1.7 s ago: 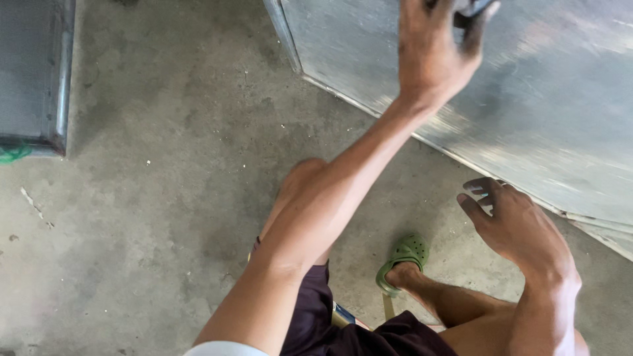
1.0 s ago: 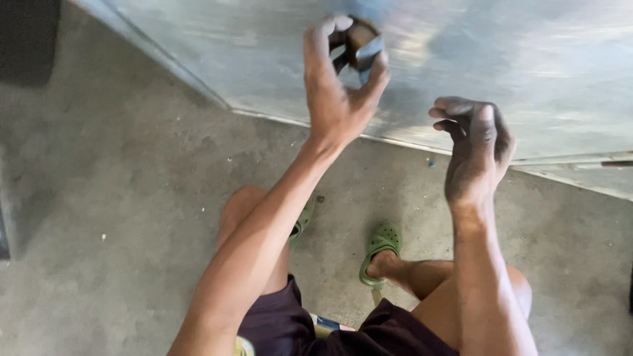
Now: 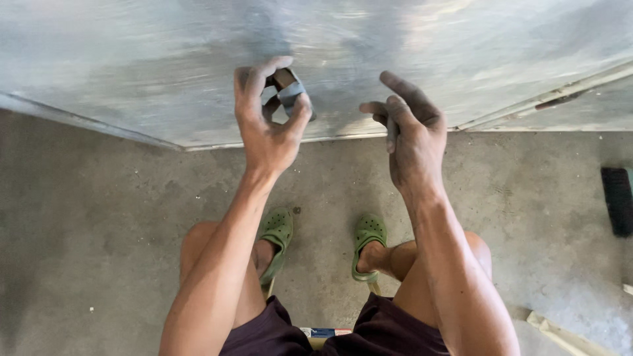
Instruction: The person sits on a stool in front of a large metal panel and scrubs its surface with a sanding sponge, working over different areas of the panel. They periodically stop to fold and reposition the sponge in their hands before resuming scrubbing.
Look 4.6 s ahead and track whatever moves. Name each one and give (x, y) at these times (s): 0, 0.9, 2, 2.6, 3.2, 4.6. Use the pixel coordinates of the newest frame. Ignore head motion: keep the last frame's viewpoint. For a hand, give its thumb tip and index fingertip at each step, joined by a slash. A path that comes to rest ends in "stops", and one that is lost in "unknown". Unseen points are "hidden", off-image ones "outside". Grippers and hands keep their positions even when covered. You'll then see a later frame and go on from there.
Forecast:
gray folded sanding sponge: (292, 93) (299, 99) (245, 188) (299, 207) (320, 228) hidden
left hand: (304, 93)/(290, 61) (304, 98)/(291, 68) (251, 180)/(244, 159) (303, 206)/(308, 159) (324, 190)/(342, 207) (283, 306)/(297, 341)
right hand: (393, 100)/(386, 80) (387, 119)/(388, 105) (307, 199)/(317, 136) (314, 225)/(328, 147) (294, 252)/(282, 201) outside/(239, 355)

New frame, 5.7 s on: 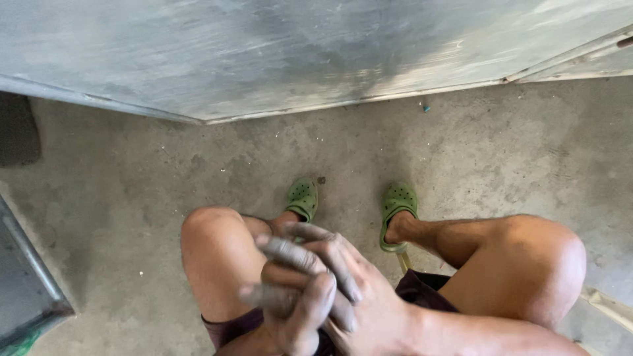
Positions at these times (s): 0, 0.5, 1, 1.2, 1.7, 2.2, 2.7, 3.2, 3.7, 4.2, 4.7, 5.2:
gray folded sanding sponge: hidden hidden hidden hidden hidden (329, 303) (361, 308) (383, 160) (393, 103) (395, 59) outside outside
left hand: (311, 198)/(290, 180) (270, 214)/(230, 203) (301, 227)/(267, 222) (343, 256)/(345, 298) (313, 268)/(329, 293) (343, 251)/(354, 268) (357, 267)/(371, 261) (369, 151)/(369, 99) (373, 110)/(381, 75) (367, 79)/(354, 44) (402, 103)/(401, 85) (406, 121)/(401, 109)
right hand: (299, 296)/(266, 258) (302, 344)/(249, 313) (303, 320)/(259, 283) (289, 313)/(284, 234) outside/(260, 320) (300, 332)/(287, 244) (310, 324)/(296, 246) (377, 173)/(395, 137) (392, 120)/(417, 88) (385, 76)/(418, 30) outside outside

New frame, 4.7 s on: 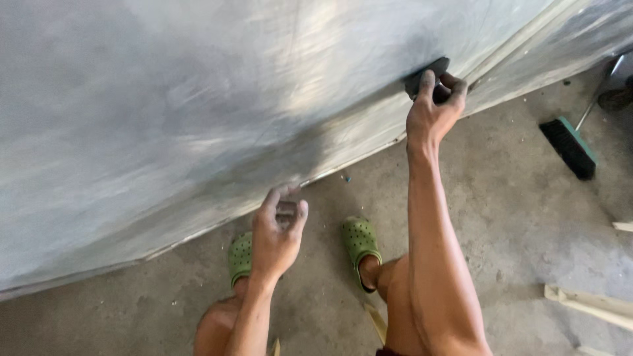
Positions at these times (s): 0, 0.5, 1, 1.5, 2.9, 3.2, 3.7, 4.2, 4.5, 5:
gray folded sanding sponge: (426, 79) (410, 72) (384, 67) (399, 94) (366, 112) (383, 91) (377, 140) (380, 133) (382, 128) (370, 122)
left hand: (304, 202)/(299, 188) (313, 215)/(307, 205) (311, 218)/(305, 205) (313, 222)/(310, 213) (322, 247)/(312, 234) (323, 253)/(314, 238) (319, 251)/(308, 239) (321, 260)/(312, 243) (323, 256)/(314, 241) (325, 254)/(317, 239)
right hand: (430, 63)/(438, 68) (412, 65)/(417, 69) (375, 78)/(403, 63) (404, 83)/(414, 87) (373, 109)/(376, 105) (396, 82)/(399, 79) (391, 124)/(382, 126) unknown

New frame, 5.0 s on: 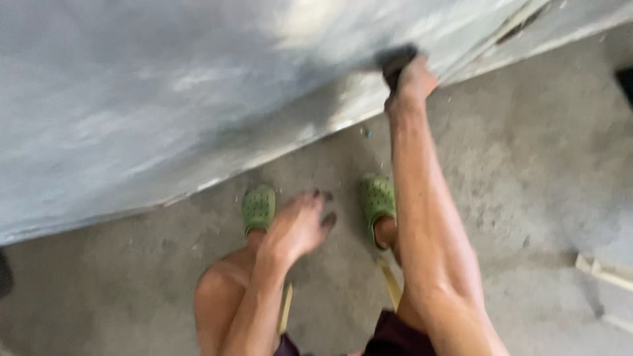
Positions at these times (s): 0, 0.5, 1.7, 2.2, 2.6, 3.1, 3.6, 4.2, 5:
gray folded sanding sponge: (399, 65) (327, 118) (331, 141) (324, 149) (312, 152) (310, 149) (309, 142) (320, 161) (322, 164)
left hand: (336, 213)/(328, 198) (291, 151)/(308, 144) (324, 150)/(312, 131) (328, 150)/(317, 129) (317, 149)/(305, 132) (317, 151)/(301, 125) (311, 151)/(301, 138) (294, 154)/(309, 132) (307, 152)/(316, 129)
right hand: (426, 45)/(415, 49) (346, 115)/(348, 99) (349, 131)/(346, 129) (346, 136)/(340, 136) (338, 143)/(332, 136) (328, 138)/(332, 127) (322, 150)/(329, 136) (339, 145)/(331, 140) (322, 148)/(331, 132)

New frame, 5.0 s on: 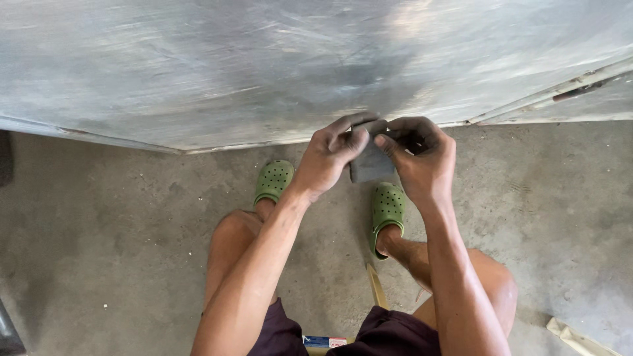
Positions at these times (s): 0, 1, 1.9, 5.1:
gray folded sanding sponge: (371, 154) (376, 154) (304, 121) outside
left hand: (362, 138)/(374, 120) (374, 156)/(373, 134) (316, 122)/(288, 95) outside
right hand: (377, 139)/(388, 127) (390, 134)/(392, 125) (370, 124)/(370, 116) (364, 166)/(374, 151)

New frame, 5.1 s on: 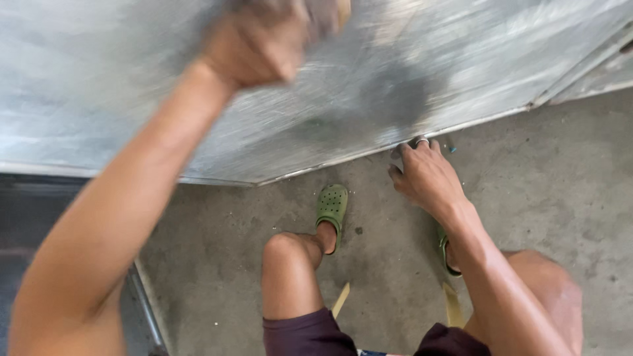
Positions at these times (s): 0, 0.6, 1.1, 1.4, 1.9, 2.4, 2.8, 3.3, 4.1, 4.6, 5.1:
gray folded sanding sponge: (321, 15) (255, 99) (257, 41) (246, 133) (88, 139) (155, 165) (269, 156) (278, 159) (278, 147) (345, 154) (364, 149)
left hand: (302, 42)/(298, 44) (270, 104)/(262, 105) (260, 48)/(269, 31) (249, 139)/(255, 128) (127, 129)/(114, 128) (160, 160)/(153, 163) (248, 158)/(256, 157) (256, 159)/(269, 158) (255, 155)/(267, 153) (341, 141)/(337, 144) (340, 128)/(355, 125)
right hand: (393, 171)/(403, 155) (382, 173)/(394, 160) (378, 179)/(383, 164) (382, 185)/(388, 172) (372, 193)/(377, 178) (359, 201)/(367, 185) (386, 233)/(376, 205) (384, 233)/(389, 203) (379, 220)/(386, 195) (360, 200)/(365, 187) (383, 128)/(374, 127)

